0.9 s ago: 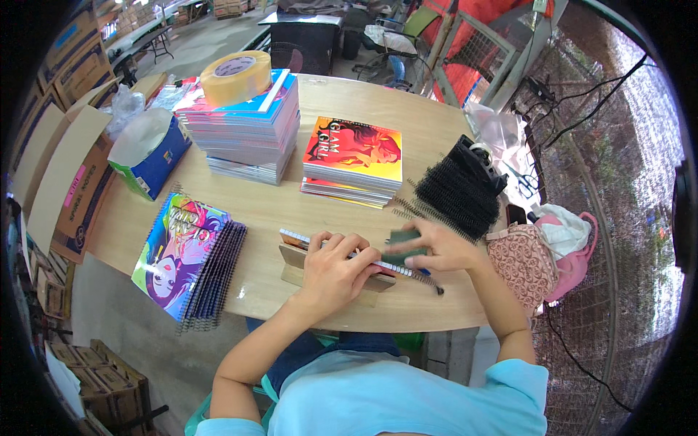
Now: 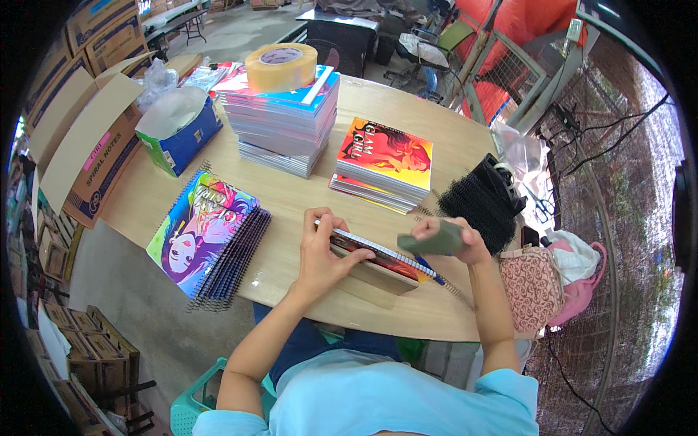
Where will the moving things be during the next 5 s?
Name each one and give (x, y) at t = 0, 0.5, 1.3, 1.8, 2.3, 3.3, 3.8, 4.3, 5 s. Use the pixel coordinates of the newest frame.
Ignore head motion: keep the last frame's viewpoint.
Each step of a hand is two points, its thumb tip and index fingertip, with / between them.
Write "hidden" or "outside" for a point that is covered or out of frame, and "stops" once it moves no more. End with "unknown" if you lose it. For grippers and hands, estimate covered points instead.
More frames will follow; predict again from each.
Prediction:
red and yellow Glam Girl notebook: (382, 258) (381, 258) (374, 256) (378, 252) (382, 254) (381, 258) (180, 214) (203, 227) (198, 224)
dark green rubber pad: (432, 240) (398, 244) (370, 229) (350, 213) stops
blue-handled pliers: (423, 264) (423, 264) (423, 264) (423, 264) (426, 224) (409, 208) (426, 248) stops
brown cardboard stand: (374, 281) (358, 277) (358, 277) (358, 277) (358, 277) (358, 277) (358, 277) (346, 267) (357, 266)
black spiral coil: (406, 259) (410, 268) (387, 257) (388, 249) (387, 250) (389, 252) (145, 231) (181, 196) (173, 203)
left hand: (368, 253)/(342, 229) (372, 254)/(348, 225) (325, 232)/(320, 208) (328, 229)/(313, 195) (340, 231)/(335, 204) (348, 236)/(350, 205) (141, 185)/(144, 179) (171, 208)/(171, 209) (135, 250)/(141, 233)
right hand: (457, 233)/(421, 237) (420, 252)/(395, 237) (374, 240)/(367, 225) (355, 221)/(350, 209) (428, 236)/(433, 213) (411, 216)/(411, 208) (438, 241)/(440, 227) (344, 268)/(340, 230) (249, 191)/(252, 179)

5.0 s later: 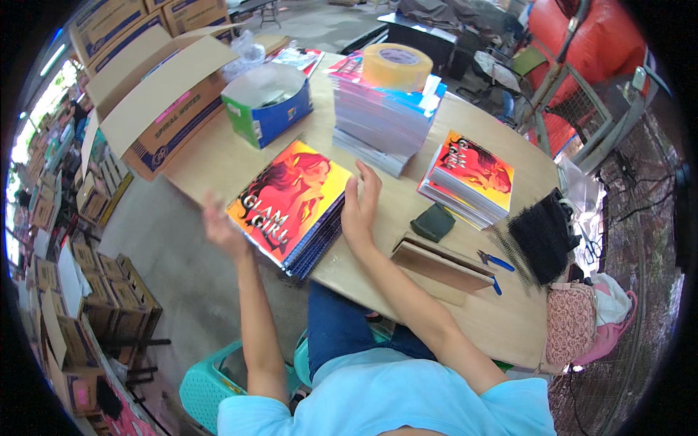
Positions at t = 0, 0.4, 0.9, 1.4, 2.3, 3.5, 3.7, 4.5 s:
red and yellow Glam Girl notebook: (476, 170) (479, 167) (472, 164) (481, 163) (443, 247) (443, 249) (441, 249) (437, 251)
dark green rubber pad: (433, 222) (433, 222) (433, 222) (433, 222) (433, 222) (433, 222) (433, 222) (469, 224)
brown cardboard stand: (440, 269) (442, 271) (468, 272) (488, 266) stops
black spiral coil: hidden hidden hidden hidden hidden (505, 277) (505, 276) (512, 296)
left hand: (208, 212)/(216, 197) (457, 164)/(439, 146) (432, 149)/(428, 144) (452, 142)/(449, 130) (393, 244)/(391, 224) (488, 266)/(489, 261) (485, 269)/(487, 264) (493, 287)/(492, 276)
right hand: (350, 178)/(353, 167) (462, 287)/(469, 256) (488, 258)/(505, 225) (504, 214)/(525, 193) (479, 264)/(489, 255) (500, 278)/(499, 267) (494, 278)/(499, 267) (468, 238)/(460, 221)

